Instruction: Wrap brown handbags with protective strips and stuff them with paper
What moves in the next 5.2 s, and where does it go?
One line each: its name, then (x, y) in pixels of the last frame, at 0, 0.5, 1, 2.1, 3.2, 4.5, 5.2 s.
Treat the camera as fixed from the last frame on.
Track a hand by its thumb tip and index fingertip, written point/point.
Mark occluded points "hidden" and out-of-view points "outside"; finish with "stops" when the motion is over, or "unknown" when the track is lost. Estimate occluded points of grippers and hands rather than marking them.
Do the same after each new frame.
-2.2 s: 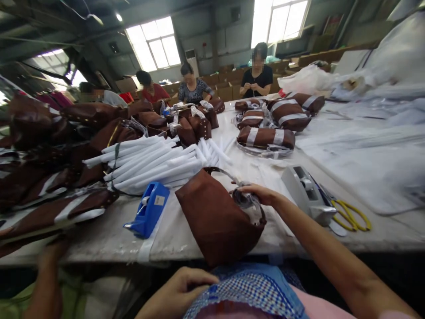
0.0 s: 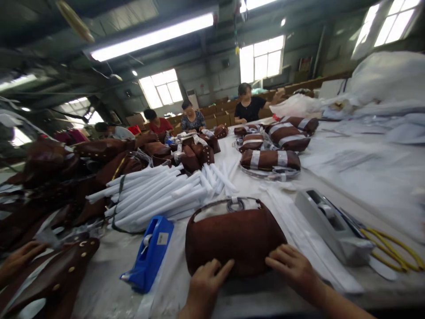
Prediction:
brown leather handbag with coiled strap: (234, 240) (233, 249) (229, 241) (224, 227) (226, 260) (233, 255) (233, 254)
left hand: (215, 269)/(230, 260) (218, 293)/(237, 280) (237, 274)/(256, 264) (207, 242)/(188, 225) (201, 280)/(179, 263) (202, 280)/(181, 259) (227, 280)/(237, 261)
right hand: (274, 261)/(264, 262) (279, 274)/(271, 279) (271, 262)/(265, 270) (248, 222)/(248, 202) (255, 258)/(251, 227) (263, 283)/(247, 287) (276, 287)/(260, 293)

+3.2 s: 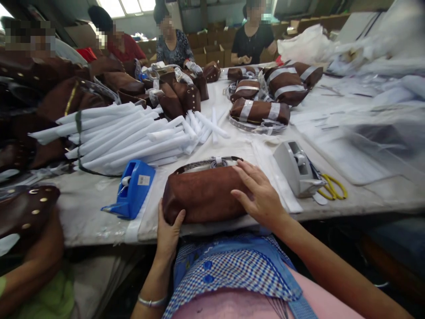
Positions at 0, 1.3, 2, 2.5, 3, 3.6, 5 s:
left hand: (183, 208)/(163, 197) (184, 208)/(164, 195) (206, 208)/(217, 195) (207, 217)/(225, 211) (205, 214)/(225, 215) (206, 215)/(226, 213) (209, 212)/(223, 204)
right hand: (234, 191)/(234, 167) (236, 208)/(222, 211) (245, 211)/(233, 214) (243, 207)/(234, 206) (260, 207)/(247, 206) (247, 205)/(233, 197) (245, 202)/(239, 196)

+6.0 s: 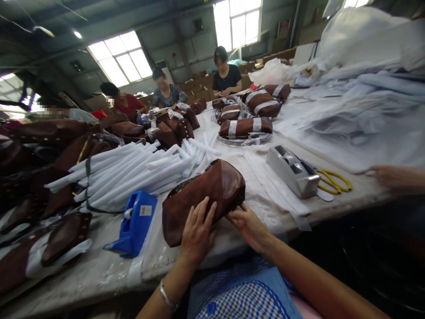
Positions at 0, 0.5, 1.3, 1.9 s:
brown leather handbag with coiled strap: (203, 200) (184, 194) (197, 202) (200, 198)
white paper roll: (205, 148) (205, 148) (201, 144) (214, 262)
left hand: (216, 226)/(215, 204) (178, 209)/(175, 196) (189, 224)/(203, 206) (196, 217)/(211, 209)
right hand: (231, 217)/(230, 198) (229, 212)/(221, 202) (211, 150)/(212, 147) (259, 215)/(248, 214)

